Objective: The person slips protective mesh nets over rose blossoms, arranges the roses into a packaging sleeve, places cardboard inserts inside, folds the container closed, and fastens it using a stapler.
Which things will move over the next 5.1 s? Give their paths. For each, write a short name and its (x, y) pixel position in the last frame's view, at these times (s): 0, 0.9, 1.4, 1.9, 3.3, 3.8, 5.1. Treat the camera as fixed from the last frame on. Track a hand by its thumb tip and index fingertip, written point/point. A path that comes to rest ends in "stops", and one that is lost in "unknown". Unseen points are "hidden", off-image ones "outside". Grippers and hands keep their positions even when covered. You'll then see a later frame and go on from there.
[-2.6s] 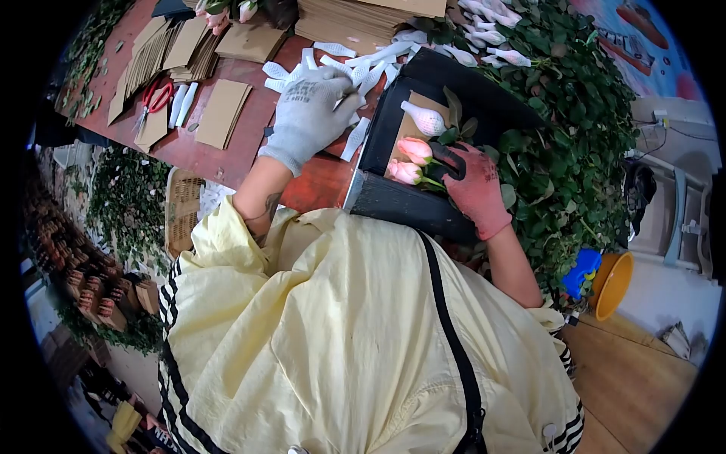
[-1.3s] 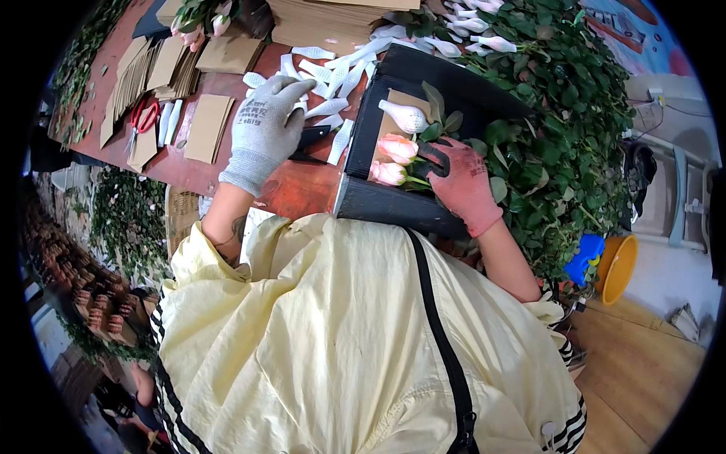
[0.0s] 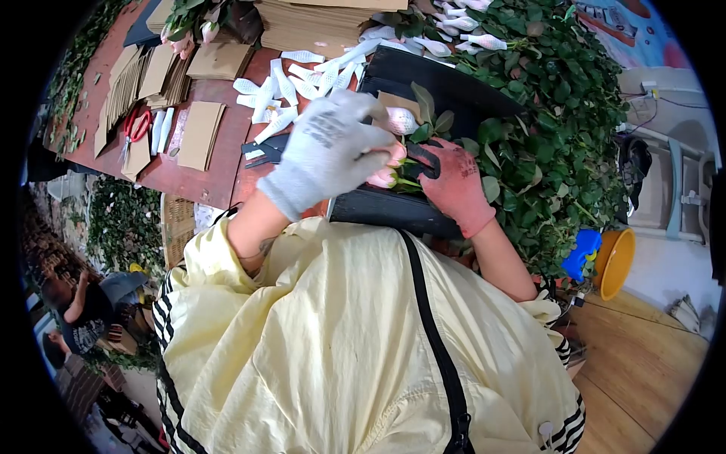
pink rose: (400, 120) (400, 120) (400, 120) (400, 120) (400, 134) (405, 133) (397, 137)
left hand: (380, 157)/(388, 139) (322, 109)/(307, 109) (265, 130)/(272, 111) (381, 215)/(387, 184) (368, 126)/(369, 117) (375, 134)/(379, 113) (403, 211)/(412, 174)
right hand: (419, 174)/(419, 148) (432, 175)/(428, 148) (423, 174)/(420, 149) (424, 178)/(419, 150) (425, 162)/(426, 130) (434, 152)/(427, 131) (432, 150)/(422, 133)

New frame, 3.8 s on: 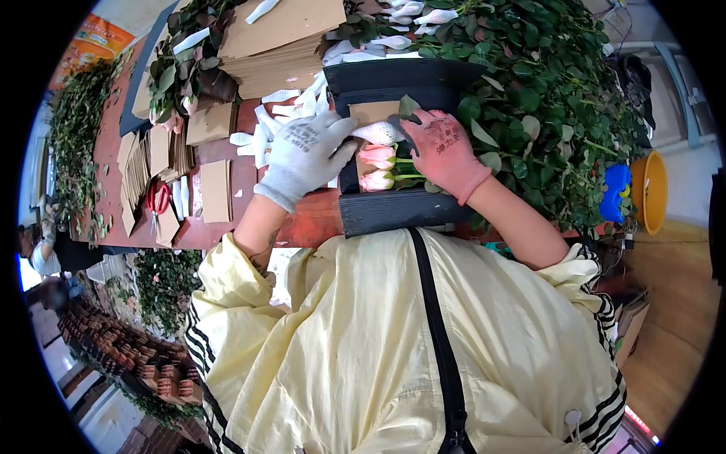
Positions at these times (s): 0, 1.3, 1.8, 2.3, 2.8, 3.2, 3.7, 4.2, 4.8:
left hand: (351, 144)/(350, 124) (400, 204)/(397, 168) (407, 192)/(392, 137) (410, 191)/(392, 137) (408, 188)/(393, 136) (406, 187)/(393, 136) (408, 184)/(393, 137) (405, 183)/(394, 135) (403, 180)/(392, 134)
right hand: (417, 140)/(404, 123) (414, 140)/(399, 127) (440, 40)/(439, 15) (460, 9)/(462, 7) outside outside (455, 16)/outside (466, 23)/outside outside

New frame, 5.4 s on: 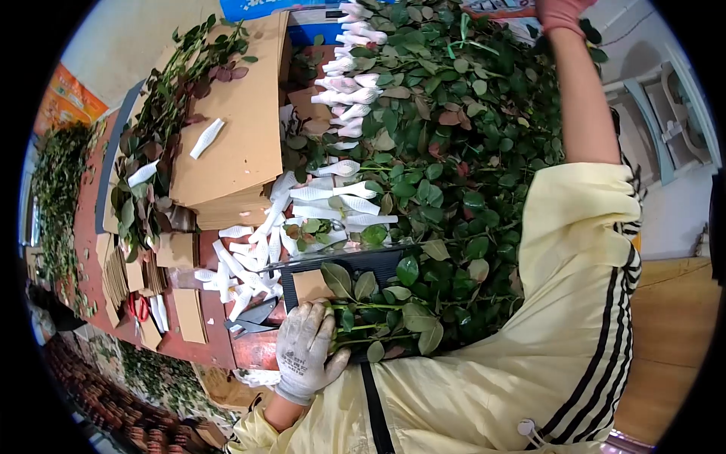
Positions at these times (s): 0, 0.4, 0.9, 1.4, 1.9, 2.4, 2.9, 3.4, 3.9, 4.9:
pink rose: hidden hidden hidden outside hidden (348, 340) (331, 349) (385, 356) (444, 345) hidden
white mesh net: hidden hidden hidden hidden hidden (342, 266) (360, 239) (204, 311) (222, 220) (222, 220)
left hand: (343, 352)/(331, 317) (343, 353)/(330, 318) (345, 353)/(331, 318) (343, 354)/(331, 321) (344, 356)/(331, 325) (316, 417)/(269, 358) (269, 431)/(260, 380) (154, 443)/(153, 405) (380, 453)/(355, 435) (336, 369)/(321, 333)
right hand: outside (415, 133)/(412, 100) (414, 44)/(408, 36) outside unknown

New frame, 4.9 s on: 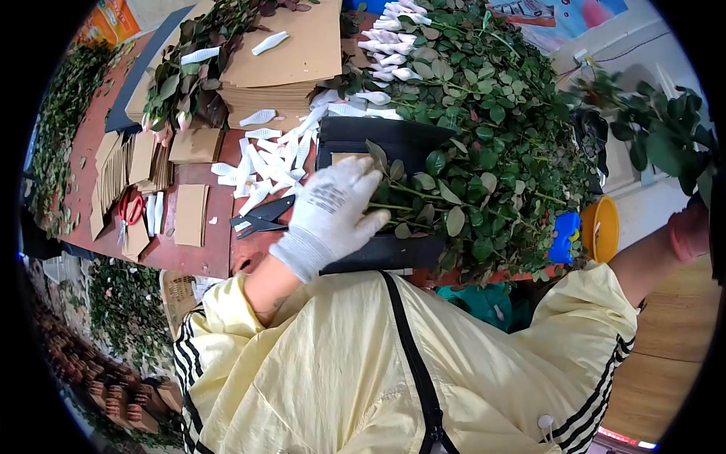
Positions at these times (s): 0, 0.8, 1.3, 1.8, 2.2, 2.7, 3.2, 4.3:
pink rose: (681, 136) (350, 162) (348, 164) hidden hidden hidden hidden hidden
pink rose: hidden hidden hidden hidden hidden (601, 50) (483, 73) (410, 143)
white mesh net: hidden hidden hidden hidden hidden hidden (461, 75) (408, 141)
left hand: (382, 215)/(377, 171) (380, 242)/(365, 196) (377, 227)/(369, 184) (376, 209)/(366, 164) (373, 210)/(367, 163) (373, 203)/(367, 163) (451, 165)/(407, 54) (382, 167)/(367, 149)

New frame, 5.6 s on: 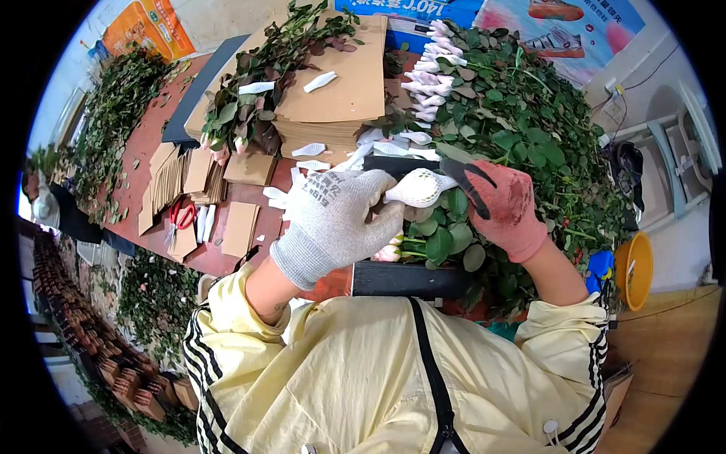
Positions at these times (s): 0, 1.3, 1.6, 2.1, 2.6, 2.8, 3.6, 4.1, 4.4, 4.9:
pink rose: (425, 187) (500, 196) (511, 199) (645, 135) (389, 190) (383, 181) stops
left hand: (399, 207)/(387, 201) (481, 234)/(503, 141) (510, 234)/(523, 169) (404, 235)/(398, 197) (419, 246)/(405, 203) (416, 249)/(405, 210) (410, 251)/(404, 209) (414, 252)/(405, 209) (350, 202)/(354, 184) (391, 226)/(394, 217)
right hand: (466, 203)/(459, 174) (492, 208)/(502, 173) (490, 211)/(508, 179) unknown

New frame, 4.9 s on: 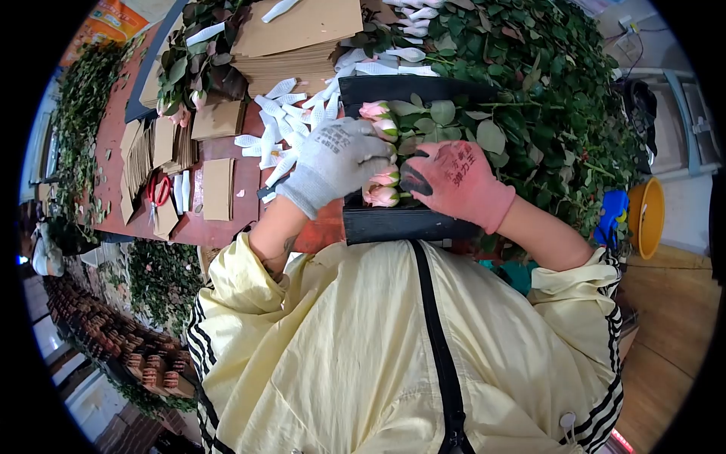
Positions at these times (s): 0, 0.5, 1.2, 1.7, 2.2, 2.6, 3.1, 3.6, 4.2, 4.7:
left hand: (383, 163)/(386, 152) (386, 158)/(379, 147) (388, 175)/(384, 142) (366, 181)/(365, 153) (403, 209)/(389, 160) (393, 198)/(385, 154) (356, 162)/(354, 132) (408, 188)/(392, 140) (297, 183)/(298, 167) (237, 209)/(195, 194)
right hand: (414, 198)/(419, 173) (411, 191)/(407, 174) (404, 205)/(410, 185) (424, 201)/(420, 172) (413, 148)/(405, 117) (410, 151)/(402, 119) (412, 149)/(405, 119) (413, 140)/(409, 114) (482, 171)/(481, 123) (496, 234)/(501, 198)

